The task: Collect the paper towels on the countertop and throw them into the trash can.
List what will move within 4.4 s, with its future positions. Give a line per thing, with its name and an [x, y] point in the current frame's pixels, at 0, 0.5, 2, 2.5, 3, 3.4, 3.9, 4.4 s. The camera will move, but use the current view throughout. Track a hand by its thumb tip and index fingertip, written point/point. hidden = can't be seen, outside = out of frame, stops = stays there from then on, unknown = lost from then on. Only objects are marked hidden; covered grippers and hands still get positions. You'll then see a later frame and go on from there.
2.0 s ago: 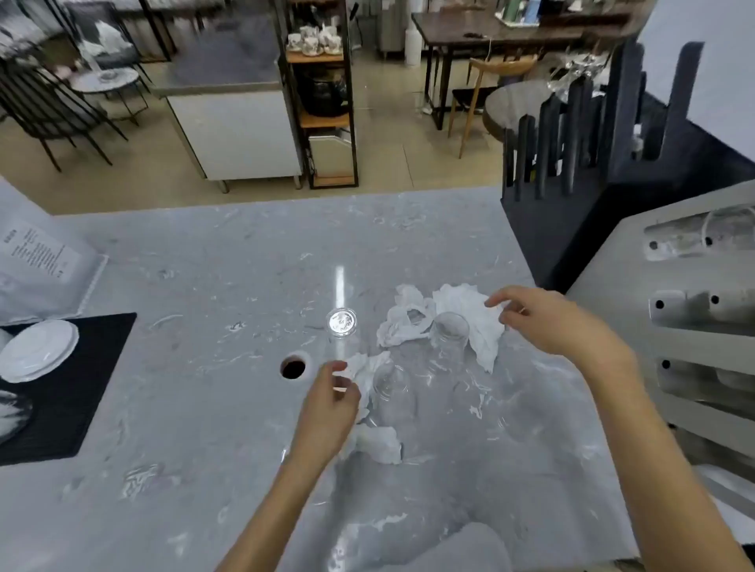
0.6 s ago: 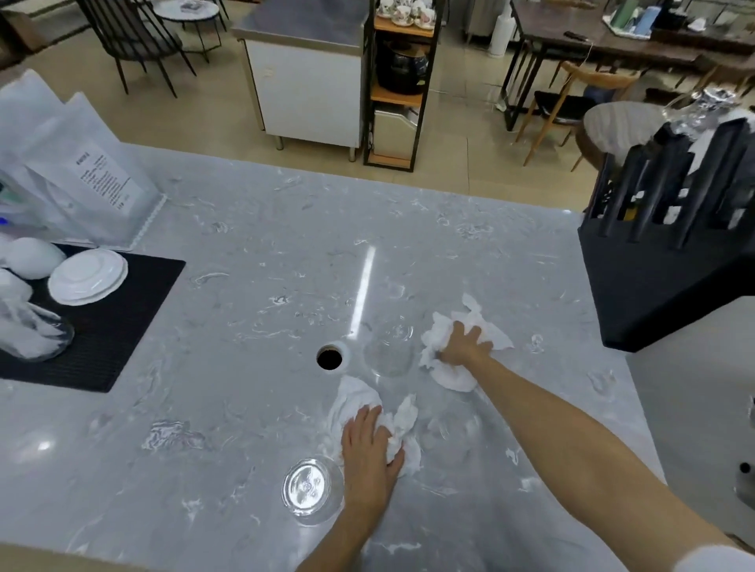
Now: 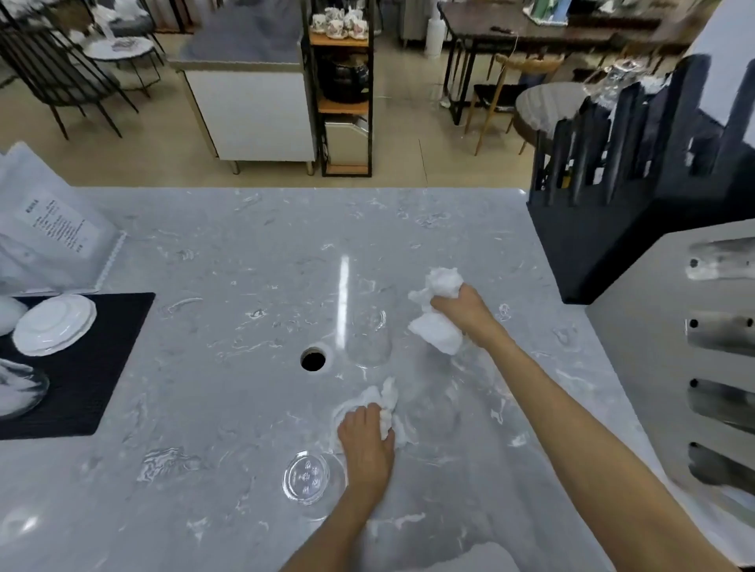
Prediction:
crumpled white paper towel: [375, 407] [391, 390] outside outside outside outside outside outside
large crumpled white paper towel: [438, 309] [510, 384] outside outside outside outside outside outside
left hand: [389, 438]/[382, 428] [377, 391]/[386, 381] outside unknown
right hand: [435, 301]/[432, 295] [496, 363]/[497, 363] outside unknown

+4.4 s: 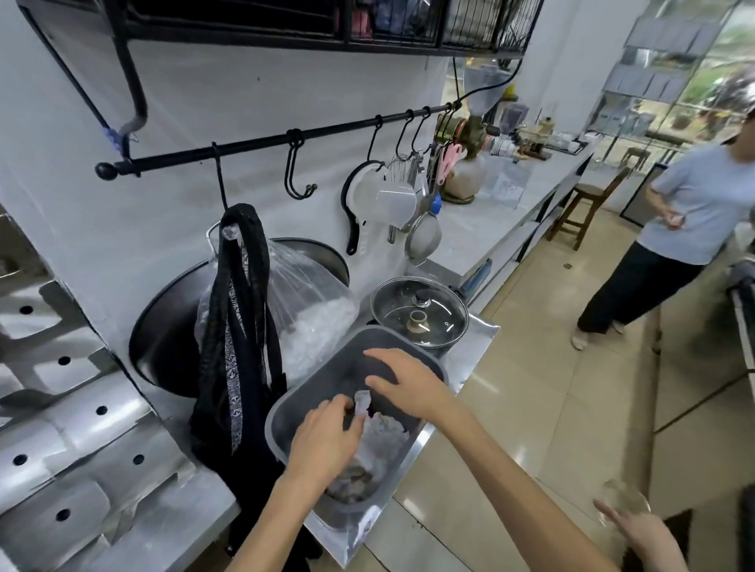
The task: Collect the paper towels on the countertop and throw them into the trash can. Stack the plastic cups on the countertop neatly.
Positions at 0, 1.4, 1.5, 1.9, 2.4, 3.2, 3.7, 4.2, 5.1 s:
right hand: [367, 377]/[366, 348] outside outside unknown

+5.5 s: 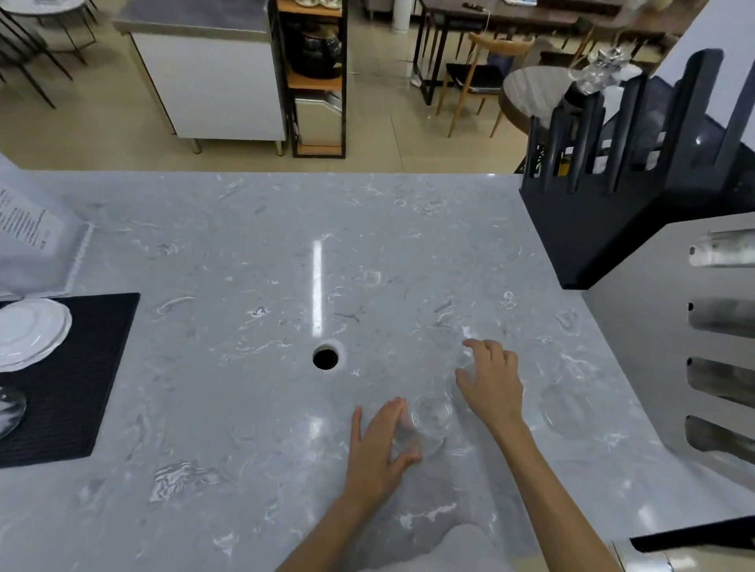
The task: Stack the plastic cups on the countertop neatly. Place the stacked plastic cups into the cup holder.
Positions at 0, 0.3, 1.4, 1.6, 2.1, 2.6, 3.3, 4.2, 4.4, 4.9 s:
clear plastic cup: [425, 427] [424, 427] [412, 437] [411, 437] [412, 435] [409, 437] [392, 378] [373, 428] [379, 414] [554, 413]
clear plastic cup: [569, 407] [569, 407] [569, 407] [569, 407] [500, 401] [416, 427] hidden hidden hidden hidden
left hand: [423, 445]/[402, 400] [424, 444]/[403, 401] [432, 458]/[401, 404] [434, 460]/[402, 404] [434, 458]/[403, 405] [433, 468]/[397, 399] [412, 411]/[363, 344] [373, 438]/[364, 416] [381, 435]/[361, 408] [542, 431]/[534, 386]
right hand: [463, 373]/[468, 346] [465, 371]/[469, 345] [450, 403]/[462, 354] [574, 391]/[606, 364] [517, 389]/[541, 353] [412, 430]/[423, 383] [393, 411]/[411, 349] [352, 462]/[393, 384] [369, 450]/[400, 369] [649, 452]/[642, 377]

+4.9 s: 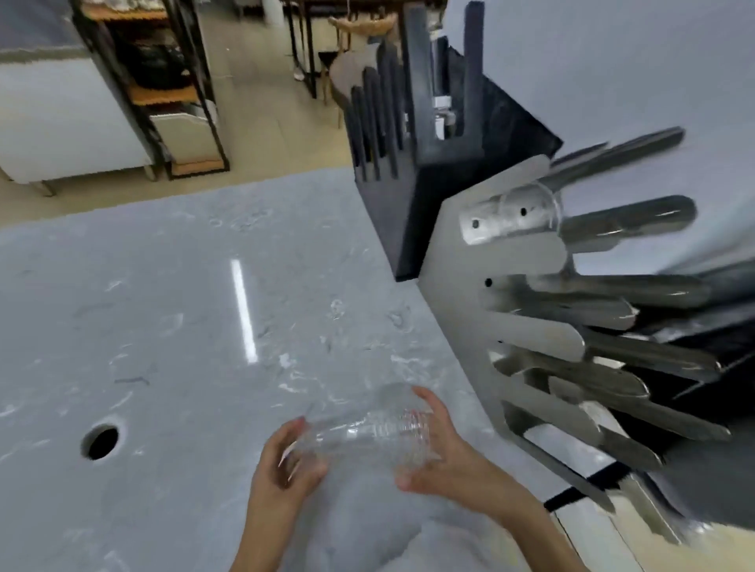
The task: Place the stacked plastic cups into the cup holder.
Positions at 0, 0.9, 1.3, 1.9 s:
clear plastic cup: [360, 439] [537, 207] [543, 211] [544, 208]
left hand: [326, 474]/[309, 425] [494, 209]/[513, 215] [530, 212]/[506, 214] [523, 225]/[515, 233]
right hand: [398, 488]/[411, 388] [546, 246]/[556, 154] [544, 254]/[556, 160] [549, 271]/[559, 193]

